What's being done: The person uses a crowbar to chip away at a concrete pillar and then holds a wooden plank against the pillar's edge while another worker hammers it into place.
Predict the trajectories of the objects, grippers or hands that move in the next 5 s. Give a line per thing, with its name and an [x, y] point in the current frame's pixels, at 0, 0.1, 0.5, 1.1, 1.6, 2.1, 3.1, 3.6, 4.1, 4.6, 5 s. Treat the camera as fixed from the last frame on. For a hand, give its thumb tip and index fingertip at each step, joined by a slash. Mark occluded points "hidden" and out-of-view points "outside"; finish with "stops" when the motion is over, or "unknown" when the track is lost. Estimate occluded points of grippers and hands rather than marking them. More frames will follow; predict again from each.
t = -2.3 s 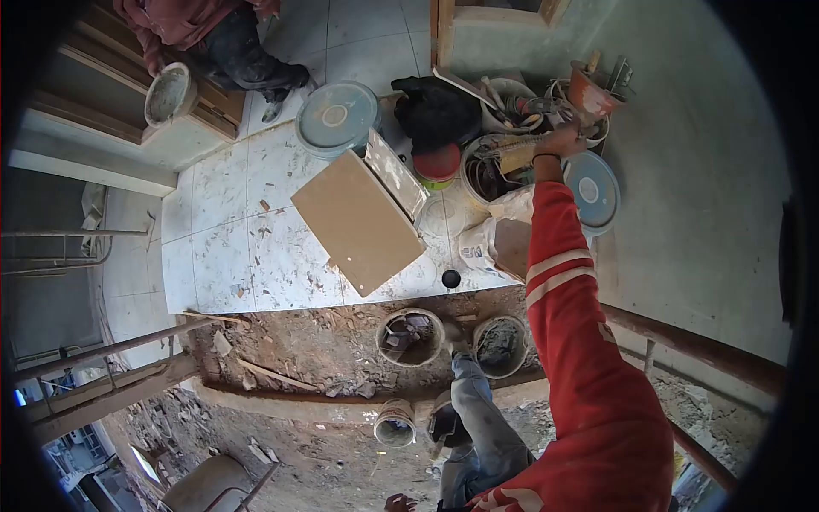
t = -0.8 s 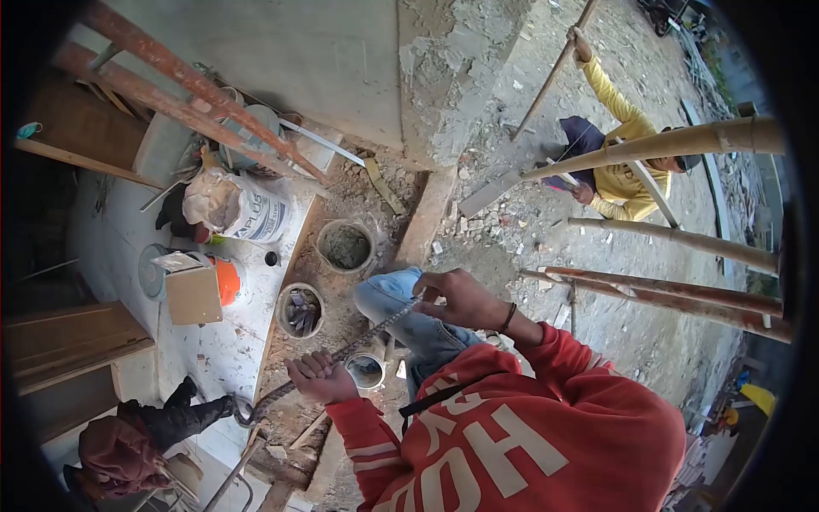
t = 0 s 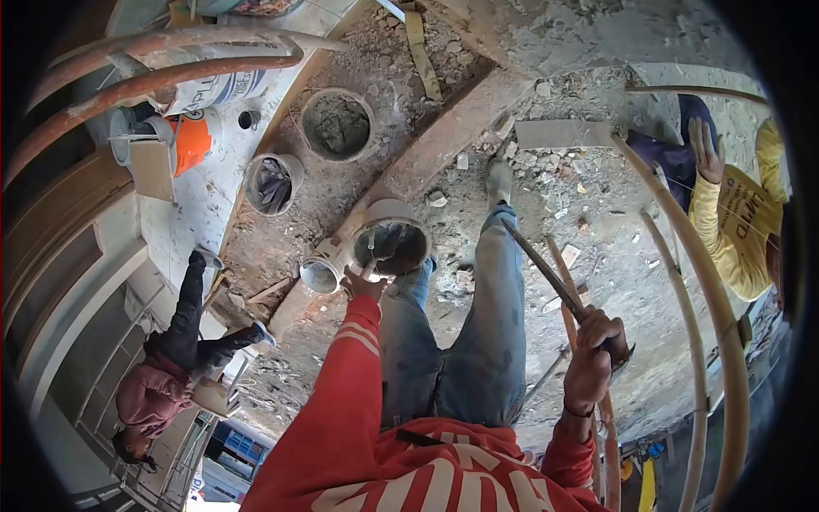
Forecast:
hooked steel rebar crowbar: [563, 292] [543, 277] [518, 275] [565, 253] [662, 166] [661, 121] [621, 85] [624, 112] [584, 122] [591, 102] [597, 98]
grey mortar bucket with a trowel in it: [390, 242] [393, 243] [365, 231] [325, 192] [329, 186] stops
left hand: [382, 280]/[345, 268] [396, 279]/[379, 276] [325, 240]/[322, 252] [311, 199]/[303, 198] [579, 170]/[579, 131] [664, 113]/[647, 117] [614, 75]/[610, 79] [628, 105]/[614, 110] [585, 104]/[580, 106] [586, 82]/[579, 87] [592, 79]/[587, 85]
right hand: [604, 348]/[594, 343] [578, 342]/[572, 329] [542, 322]/[540, 303] [600, 264]/[581, 280] [690, 163]/[666, 179] [738, 162]/[734, 148] [657, 92]/[654, 89] [669, 134]/[675, 128] [605, 148]/[597, 150] [612, 109]/[605, 117] [623, 128]/[620, 137]

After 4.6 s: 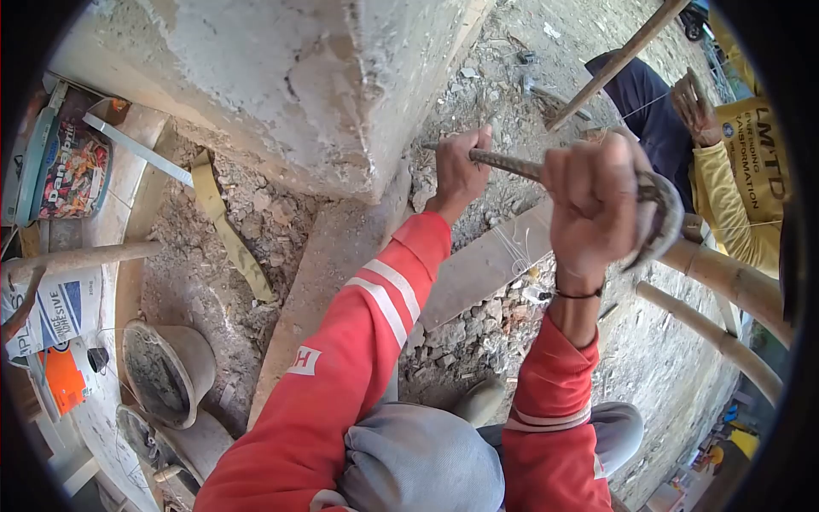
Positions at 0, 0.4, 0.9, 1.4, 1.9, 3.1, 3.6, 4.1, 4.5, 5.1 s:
hooked steel rebar crowbar: [525, 168] [539, 145] [592, 171] [586, 175] [575, 186] [498, 230] [536, 181] [573, 190] [548, 230] [538, 240]
left hand: [490, 134]/[481, 154] [499, 118]/[493, 139] [591, 135]/[563, 160] [583, 140]/[555, 172] [562, 170]/[563, 168] [496, 178]/[479, 190] [505, 149]/[498, 154] [584, 162]/[549, 177] [537, 181]/[521, 192] [529, 188]/[512, 199]
right hand: [629, 136]/[609, 187] [711, 192]/[686, 235] unknown

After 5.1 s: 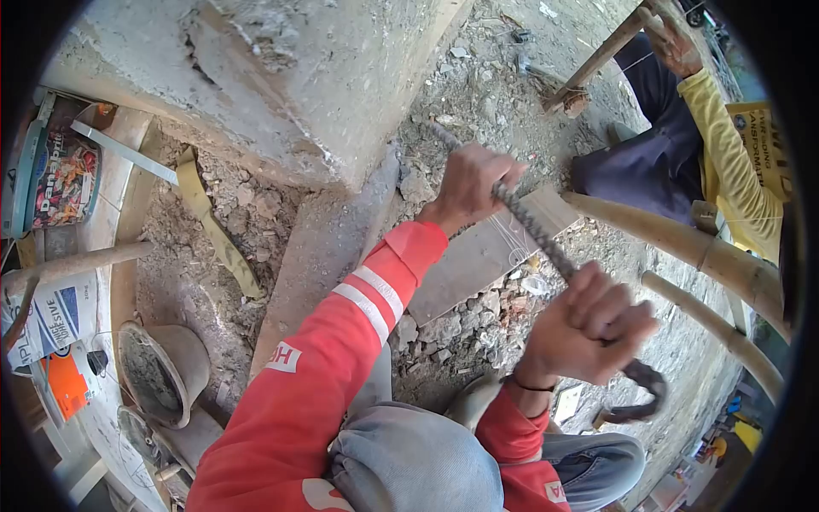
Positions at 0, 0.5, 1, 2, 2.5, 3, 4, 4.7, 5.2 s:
hooked steel rebar crowbar: [531, 228] [529, 201] [517, 159] [568, 204] [553, 255] [700, 386] [682, 376] [679, 379] [686, 390]
left hand: [522, 170]/[503, 183] [497, 158]/[489, 160] [492, 132]/[473, 141] [573, 146]/[538, 164] [527, 191]/[504, 211] [523, 328]/[509, 301] [432, 351]/[423, 349] [405, 381]/[399, 378] [403, 380]/[400, 378]
right hand: [660, 328]/[611, 339] [663, 228]/[626, 253] [618, 147]/[585, 180] [717, 361]/[669, 371] [690, 304]/[646, 326] unknown

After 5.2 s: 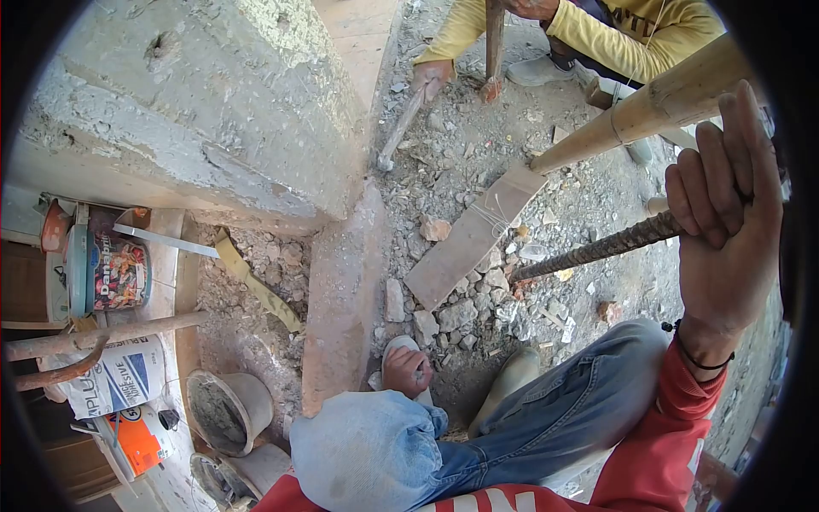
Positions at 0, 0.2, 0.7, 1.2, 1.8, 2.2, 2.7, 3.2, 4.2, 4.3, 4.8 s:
hooked steel rebar crowbar: [627, 239] [629, 239] [630, 238] [638, 233] [632, 235] [627, 236] [627, 237] [615, 240] stops
right hand: [752, 149]/[714, 91] [753, 147]/[719, 97] [751, 140]/[702, 79] [752, 141]/[700, 76] [747, 140]/[695, 81] [741, 137]/[690, 80] [742, 141]/[690, 79] [734, 134]/[700, 88] [725, 138]/[681, 85] [723, 130]/[687, 81] [722, 140]/[678, 83]

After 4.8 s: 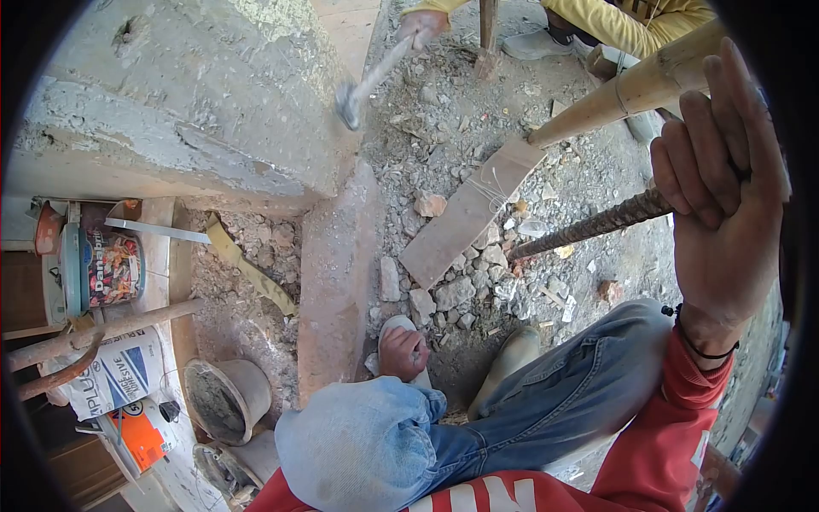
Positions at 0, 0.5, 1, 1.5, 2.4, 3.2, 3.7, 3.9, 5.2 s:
right hand: [741, 113]/[691, 49] [747, 112]/[690, 46] [746, 116]/[690, 47] [744, 115]/[687, 46] [738, 108]/[679, 47] [732, 102]/[674, 41] [731, 99]/[670, 39] [731, 104]/[669, 49] [728, 98]/[665, 40]

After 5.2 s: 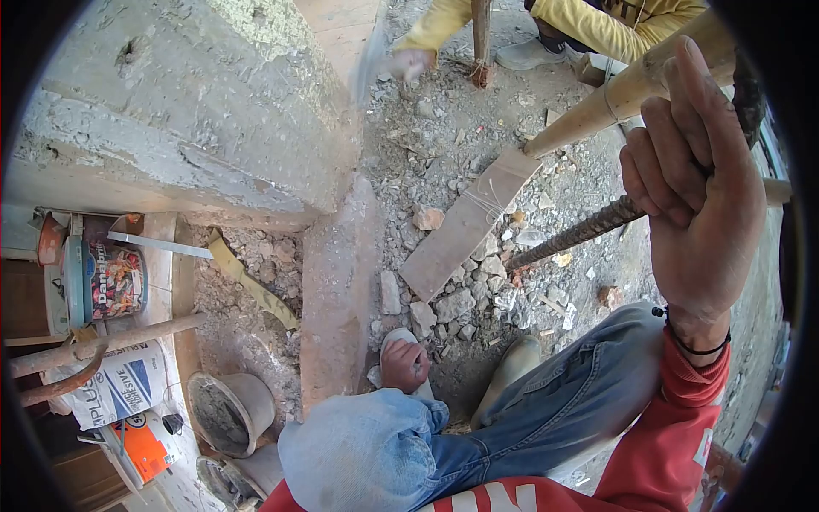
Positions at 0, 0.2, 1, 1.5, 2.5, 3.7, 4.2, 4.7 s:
hooked steel rebar crowbar: [614, 214] [614, 214] [612, 215] [610, 216] [640, 224] [589, 89] hidden hidden
left hand: [424, 355]/[420, 355] [424, 354]/[421, 354] [425, 355]/[421, 353] [424, 355]/[420, 354] [423, 354]/[421, 352] [558, 166]/[541, 154] [557, 252]/[538, 111] [634, 244]/[599, 159]
right hand: [710, 96]/[646, 44] [711, 93]/[648, 46] [711, 105]/[654, 49] [706, 95]/[644, 43] [680, 57]/[696, 138] unknown

